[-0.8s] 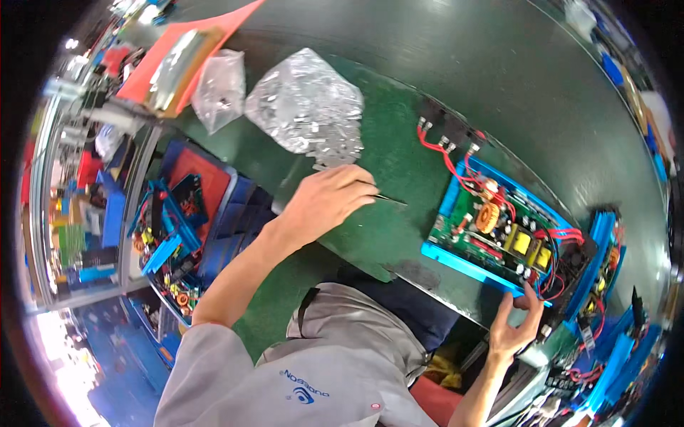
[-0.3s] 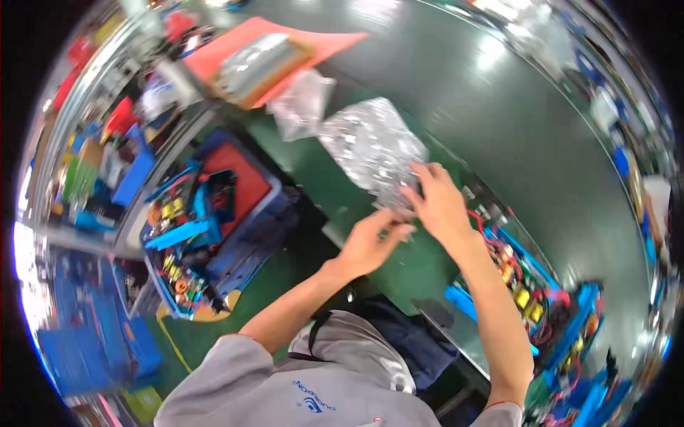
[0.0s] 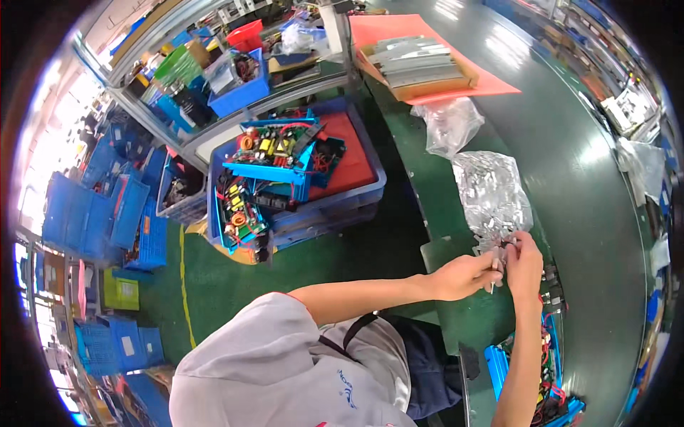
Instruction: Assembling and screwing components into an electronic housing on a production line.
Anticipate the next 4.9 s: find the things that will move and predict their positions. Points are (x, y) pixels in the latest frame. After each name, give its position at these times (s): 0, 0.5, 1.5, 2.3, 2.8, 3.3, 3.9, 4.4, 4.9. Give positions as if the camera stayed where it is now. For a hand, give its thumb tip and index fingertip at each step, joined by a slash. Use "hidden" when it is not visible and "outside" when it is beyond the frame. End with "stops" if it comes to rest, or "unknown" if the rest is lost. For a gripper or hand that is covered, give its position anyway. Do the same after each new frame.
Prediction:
metal tweezers: (494, 271) (491, 284) (521, 365) (534, 366) (533, 366) (504, 390) (506, 392) (510, 389) (502, 406)
black electric screwdriver: outside outside outside (463, 418) (458, 419) outside outside outside outside
small flat metal clamp plate: (510, 241) (506, 337) hidden hidden hidden hidden hidden hidden hidden
left hand: (493, 277)/(493, 273) (493, 291)/(496, 289) (517, 373)/(521, 371) (528, 372)/(536, 367) (524, 372)/(529, 372) (501, 391)/(515, 392) (504, 394)/(516, 393) (505, 394)/(518, 390) (500, 398)/(515, 403)
right hand: (510, 247)/(512, 237) (512, 342)/(510, 334) outside (422, 416)/(440, 413) outside/(426, 401) outside/(405, 422) outside/(406, 423) outside/(408, 420) outside/(417, 425)

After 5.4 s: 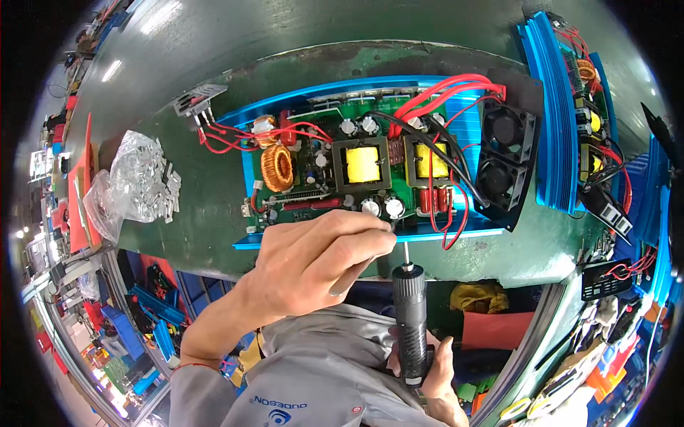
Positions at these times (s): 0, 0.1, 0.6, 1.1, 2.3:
metal tweezers: (366, 262) (364, 259) (353, 249) hidden (189, 222)
black electric screwdriver: (410, 319) (411, 320) (408, 318) (405, 315) (445, 294)
left hand: (371, 247)/(386, 235) (373, 247)/(386, 235) (360, 236)/(366, 225) (367, 255)/(388, 222) (206, 222)/(200, 214)
right hand: (455, 337)/(389, 331) (453, 331)/(383, 332) (433, 346)/(389, 328) (406, 345)/(395, 333) (463, 323)/(429, 299)

